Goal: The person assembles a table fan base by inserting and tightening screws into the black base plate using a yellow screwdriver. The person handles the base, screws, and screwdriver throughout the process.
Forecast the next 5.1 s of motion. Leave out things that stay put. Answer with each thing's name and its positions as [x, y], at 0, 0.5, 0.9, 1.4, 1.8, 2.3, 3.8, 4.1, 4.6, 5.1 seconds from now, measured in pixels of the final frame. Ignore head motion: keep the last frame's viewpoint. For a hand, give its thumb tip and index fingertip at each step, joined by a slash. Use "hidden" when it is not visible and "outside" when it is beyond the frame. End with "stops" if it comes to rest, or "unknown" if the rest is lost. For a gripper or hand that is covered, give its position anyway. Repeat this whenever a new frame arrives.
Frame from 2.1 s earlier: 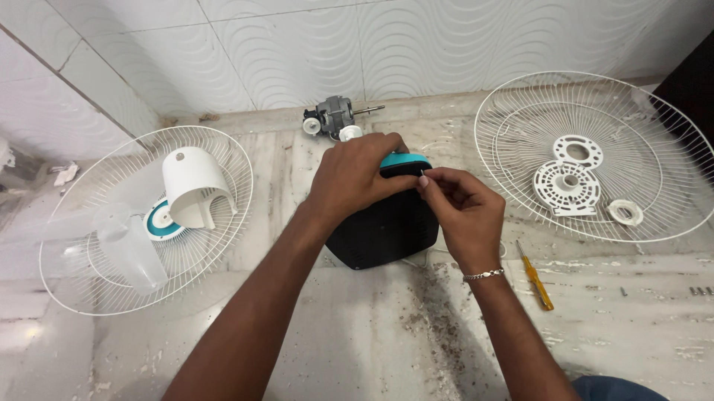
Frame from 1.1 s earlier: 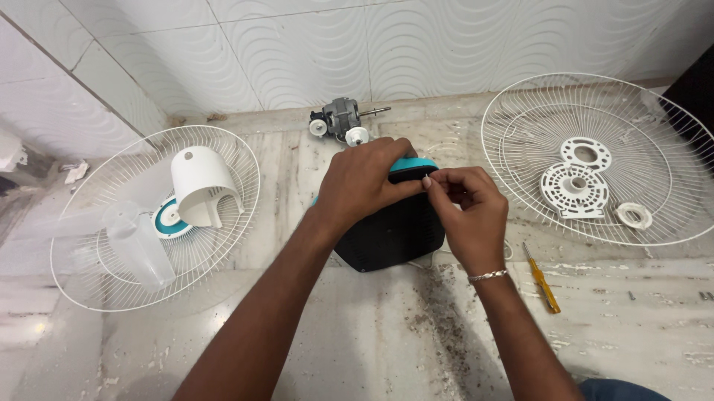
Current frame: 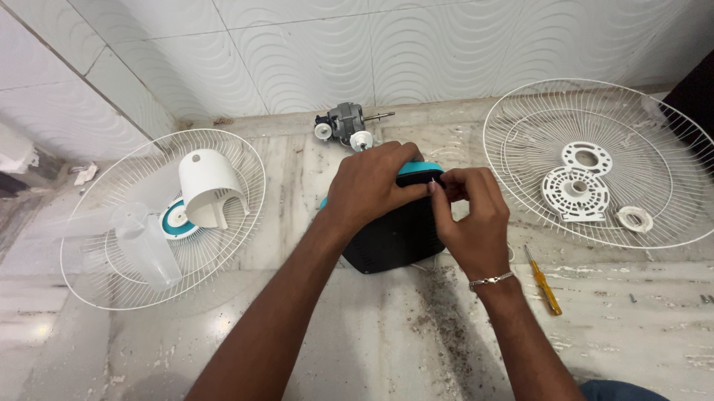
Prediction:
yellow screwdriver: [543, 283] [543, 283] [543, 283] [543, 283] [543, 283] [553, 291] [482, 237] [490, 231] [472, 229] [473, 231]
right hand: [435, 185]/[444, 180] [432, 185]/[439, 185] [435, 182]/[442, 191] [543, 166]/[537, 176] [562, 257]/[579, 249] [542, 283]/[549, 273] [477, 230]/[475, 216] [483, 227]/[483, 213] [467, 221]/[464, 214] [466, 222]/[461, 216]

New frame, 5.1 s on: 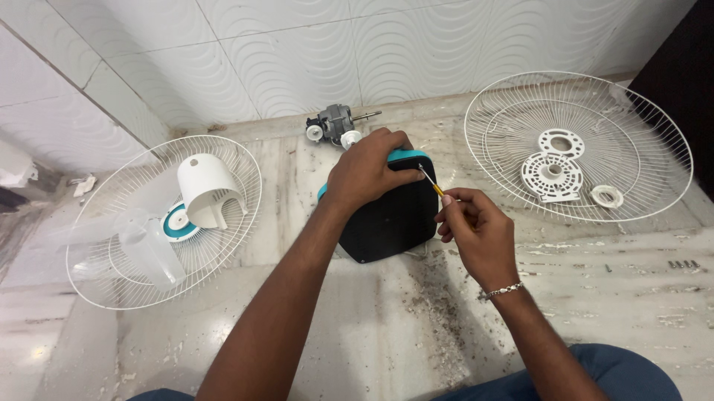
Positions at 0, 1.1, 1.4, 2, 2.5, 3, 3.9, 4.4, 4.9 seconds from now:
yellow screwdriver: [447, 199] [448, 198] [448, 196] [449, 191] [453, 194] [465, 188] [448, 197] stops
right hand: [447, 201]/[442, 197] [437, 198]/[447, 190] [446, 200]/[446, 184] [441, 197]/[454, 191] [450, 192]/[450, 201] [463, 188]/[463, 189] [440, 196]/[450, 189] [458, 188]/[450, 198] [444, 198]/[453, 188]

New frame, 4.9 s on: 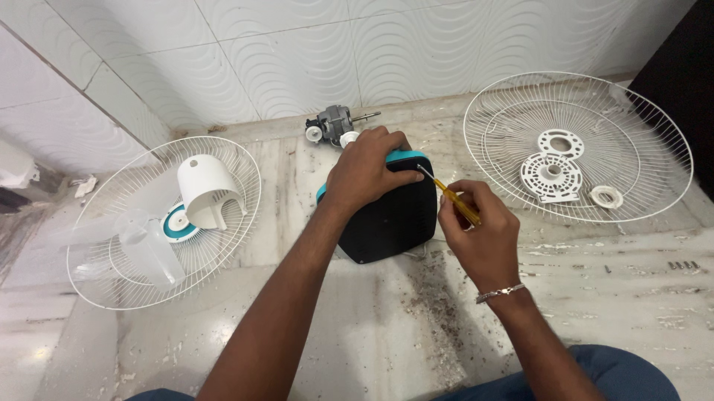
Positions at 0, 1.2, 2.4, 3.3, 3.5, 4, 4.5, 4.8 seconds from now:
yellow screwdriver: [452, 198] [461, 192] [446, 198] [451, 199] [449, 199] [447, 195] [465, 189] [447, 200]
right hand: [444, 199]/[452, 189] [461, 191]/[463, 196] [443, 195]/[446, 203] [443, 199]/[451, 188] [442, 199]/[450, 189] [444, 193]/[446, 202] [461, 189]/[468, 190] [439, 200]/[448, 192]

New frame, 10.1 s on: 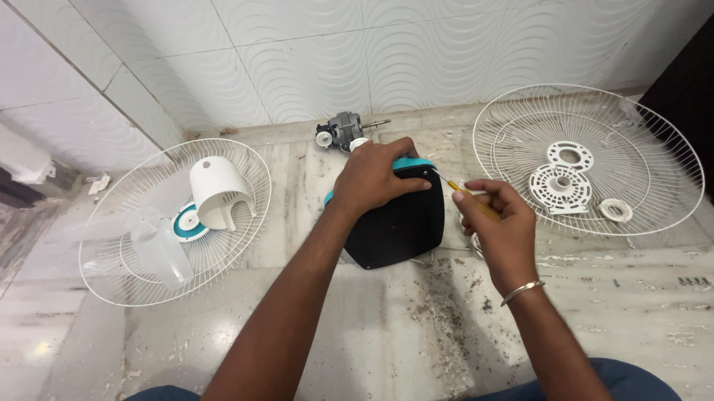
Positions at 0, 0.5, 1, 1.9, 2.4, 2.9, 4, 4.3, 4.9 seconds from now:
yellow screwdriver: [470, 199] [476, 197] [459, 206] [452, 207] [450, 208] [452, 205] [459, 194] [471, 192] [459, 204]
right hand: [458, 197]/[466, 187] [463, 195]/[471, 183] [450, 203]/[458, 193] [442, 207]/[449, 196] [441, 209]/[448, 200] [441, 203]/[447, 202] [463, 193]/[457, 199] [464, 192]/[470, 178] [450, 200]/[455, 190]

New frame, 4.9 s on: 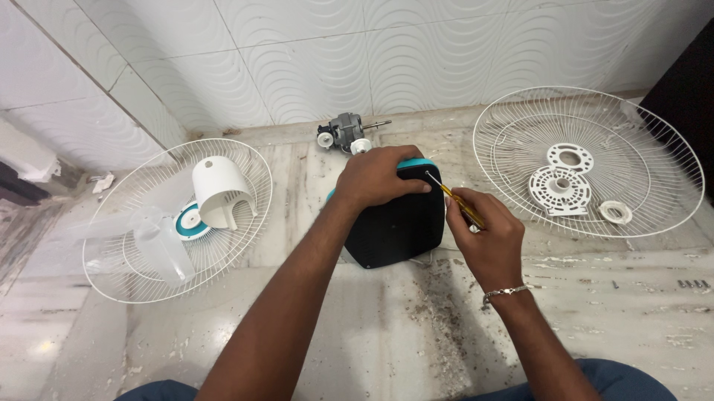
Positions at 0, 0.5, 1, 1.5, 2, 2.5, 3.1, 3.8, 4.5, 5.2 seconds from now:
black and teal fan base: [394, 216] [393, 216] [394, 216] [394, 216] [394, 216] [395, 215] [399, 215] [397, 214] [373, 218] [416, 213]
yellow screwdriver: [459, 204] [452, 201] [452, 203] [449, 205] [450, 206] [496, 185] [562, 236] [554, 272] [554, 272] hidden
small silver screw: [427, 172] [426, 171] [427, 171] [427, 172] [427, 172] [427, 171] [429, 169] [423, 171] [354, 183] hidden
left hand: [429, 192]/[419, 165] [426, 191]/[420, 161] [426, 190]/[420, 162] [427, 190]/[420, 160] [428, 191]/[421, 162] [428, 189]/[419, 164] [430, 187]/[418, 161] [427, 197]/[414, 164] [371, 198]/[357, 171] [438, 185]/[387, 127]
right hand: [450, 200]/[455, 189] [444, 196]/[450, 192] [444, 199]/[445, 204] [452, 197]/[444, 207] [459, 201]/[444, 204] [492, 189]/[496, 184] [559, 243]/[565, 238] [553, 236]/[565, 235] [548, 220]/[553, 219] [477, 232]/[486, 211]

